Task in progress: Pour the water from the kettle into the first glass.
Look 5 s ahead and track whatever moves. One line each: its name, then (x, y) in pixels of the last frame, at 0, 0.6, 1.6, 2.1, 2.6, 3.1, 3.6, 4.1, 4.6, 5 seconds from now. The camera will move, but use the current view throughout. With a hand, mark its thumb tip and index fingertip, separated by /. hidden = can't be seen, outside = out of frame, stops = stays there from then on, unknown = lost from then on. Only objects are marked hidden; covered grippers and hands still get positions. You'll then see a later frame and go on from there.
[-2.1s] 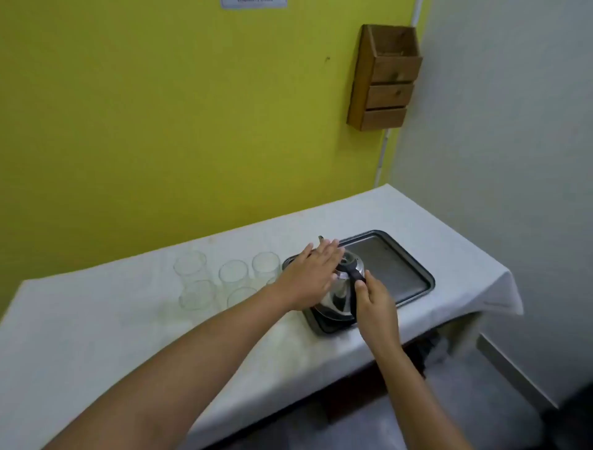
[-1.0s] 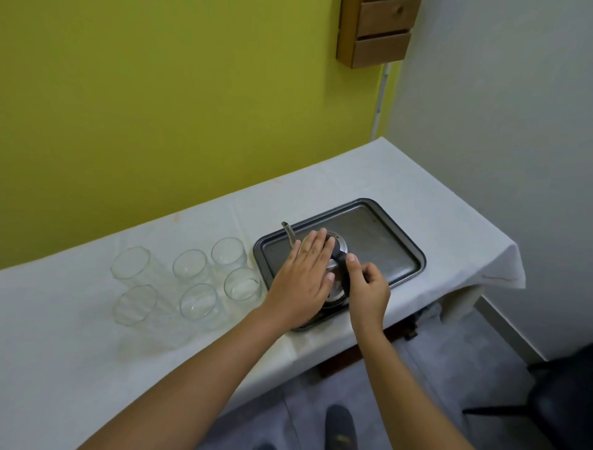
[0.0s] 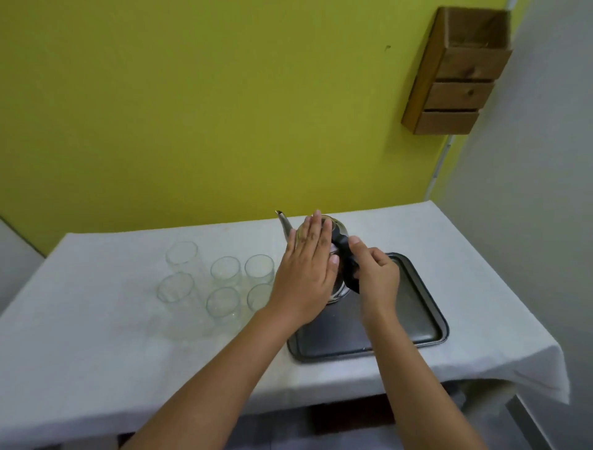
steel kettle with black handle: (323, 261) (248, 257) (239, 255) (242, 241) (244, 238) (243, 236) stops
left hand: (335, 253)/(326, 218) (247, 240)/(233, 210) (228, 234)/(208, 213) (228, 224)/(205, 206) (228, 222)/(204, 206) (223, 222)/(199, 207) stops
right hand: (351, 239)/(352, 265) (260, 215)/(276, 239) (233, 207)/(252, 222) (229, 197)/(252, 210) (225, 193)/(255, 203) (219, 192)/(246, 204) stops

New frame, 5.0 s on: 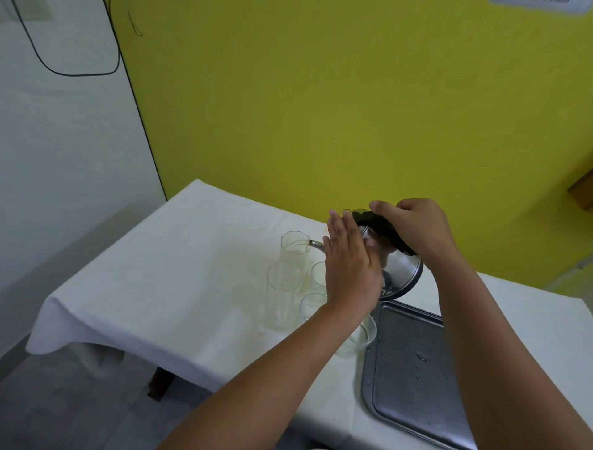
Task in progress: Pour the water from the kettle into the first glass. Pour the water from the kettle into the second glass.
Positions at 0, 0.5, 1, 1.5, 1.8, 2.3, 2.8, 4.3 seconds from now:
steel kettle with black handle: (381, 256) (380, 261) (376, 260) (408, 272) (423, 293) (421, 309) (421, 311) (458, 330)
left hand: (367, 236)/(345, 210) (374, 241)/(356, 213) (386, 242)/(372, 210) (420, 251)/(403, 219) (421, 270)/(406, 238) (409, 289)/(397, 254) (408, 292)/(396, 258) (466, 308)/(444, 271)
right hand: (372, 201)/(398, 225) (384, 208)/(412, 235) (404, 217)/(405, 239) (439, 226)/(441, 246) (440, 239)/(444, 264) (429, 256)/(455, 285) (429, 258)/(454, 289) (480, 283)/(490, 316)

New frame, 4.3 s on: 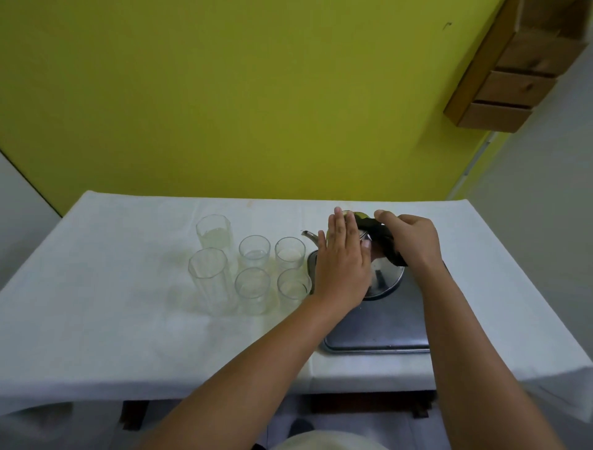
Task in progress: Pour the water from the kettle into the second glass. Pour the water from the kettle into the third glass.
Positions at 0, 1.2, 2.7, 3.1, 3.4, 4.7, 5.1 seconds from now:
steel kettle with black handle: (369, 257) (367, 259) (291, 269) (282, 277) (285, 268) (288, 235) (285, 233)
left hand: (368, 236)/(348, 211) (355, 247)/(336, 221) (292, 249)/(270, 216) (266, 262)/(243, 228) (265, 256)/(240, 225) (271, 231)/(230, 217) (268, 228)/(226, 215)
right hand: (377, 212)/(390, 237) (363, 214)/(382, 236) (307, 214)/(314, 237) (275, 215)/(308, 239) (272, 207)/(301, 228) (251, 187)/(285, 200) (246, 185)/(281, 196)

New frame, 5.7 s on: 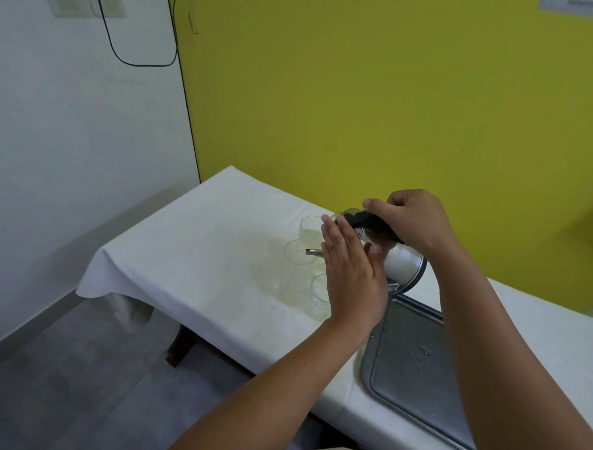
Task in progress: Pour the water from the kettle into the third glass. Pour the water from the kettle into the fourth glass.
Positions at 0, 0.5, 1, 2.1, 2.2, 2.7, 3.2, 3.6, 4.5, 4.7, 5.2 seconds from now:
steel kettle with black handle: (381, 253) (383, 249) (380, 246) (382, 249) (383, 251) (387, 268) (399, 281) (404, 308) (415, 312) (416, 311) (422, 306)
left hand: (372, 241)/(337, 218) (373, 241)/(336, 215) (369, 240)/(333, 214) (372, 240)/(336, 217) (371, 242)/(337, 217) (389, 254)/(366, 219) (410, 262)/(390, 229) (401, 292)/(385, 253) (399, 297)/(376, 262) (399, 296)/(376, 262) (404, 293)/(380, 260)
right hand: (365, 200)/(392, 221) (362, 195)/(388, 216) (358, 194)/(385, 213) (360, 195)/(388, 214) (363, 196)/(390, 216) (398, 215)/(414, 246) (424, 231)/(429, 260) (420, 251)/(434, 286) (407, 254)/(427, 280) (404, 252)/(426, 278) (407, 248)/(431, 274)

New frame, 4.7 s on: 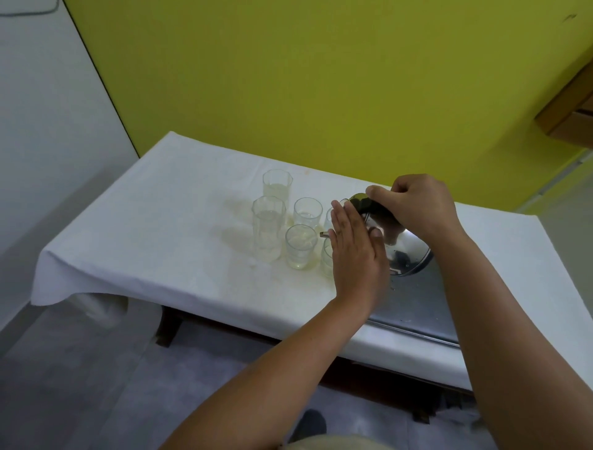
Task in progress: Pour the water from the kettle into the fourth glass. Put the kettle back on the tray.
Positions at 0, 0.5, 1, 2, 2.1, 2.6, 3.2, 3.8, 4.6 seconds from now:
steel kettle with black handle: (387, 238) (391, 232) (404, 230) (430, 253) (430, 253) (426, 252) (423, 248) (431, 253) (410, 275)
left hand: (370, 228)/(344, 201) (374, 224)/(348, 198) (402, 213)/(378, 182) (413, 241)/(384, 216) (412, 246)/(382, 218) (408, 248)/(378, 221) (414, 249)/(373, 223) (414, 250)/(388, 219) (415, 267)/(424, 235)
right hand: (369, 186)/(391, 206) (372, 181)/(396, 201) (410, 173)/(437, 201) (413, 201)/(432, 222) (410, 202)/(430, 222) (406, 204)/(432, 223) (398, 203)/(430, 217) (415, 207)/(436, 227) (446, 266)/(433, 292)

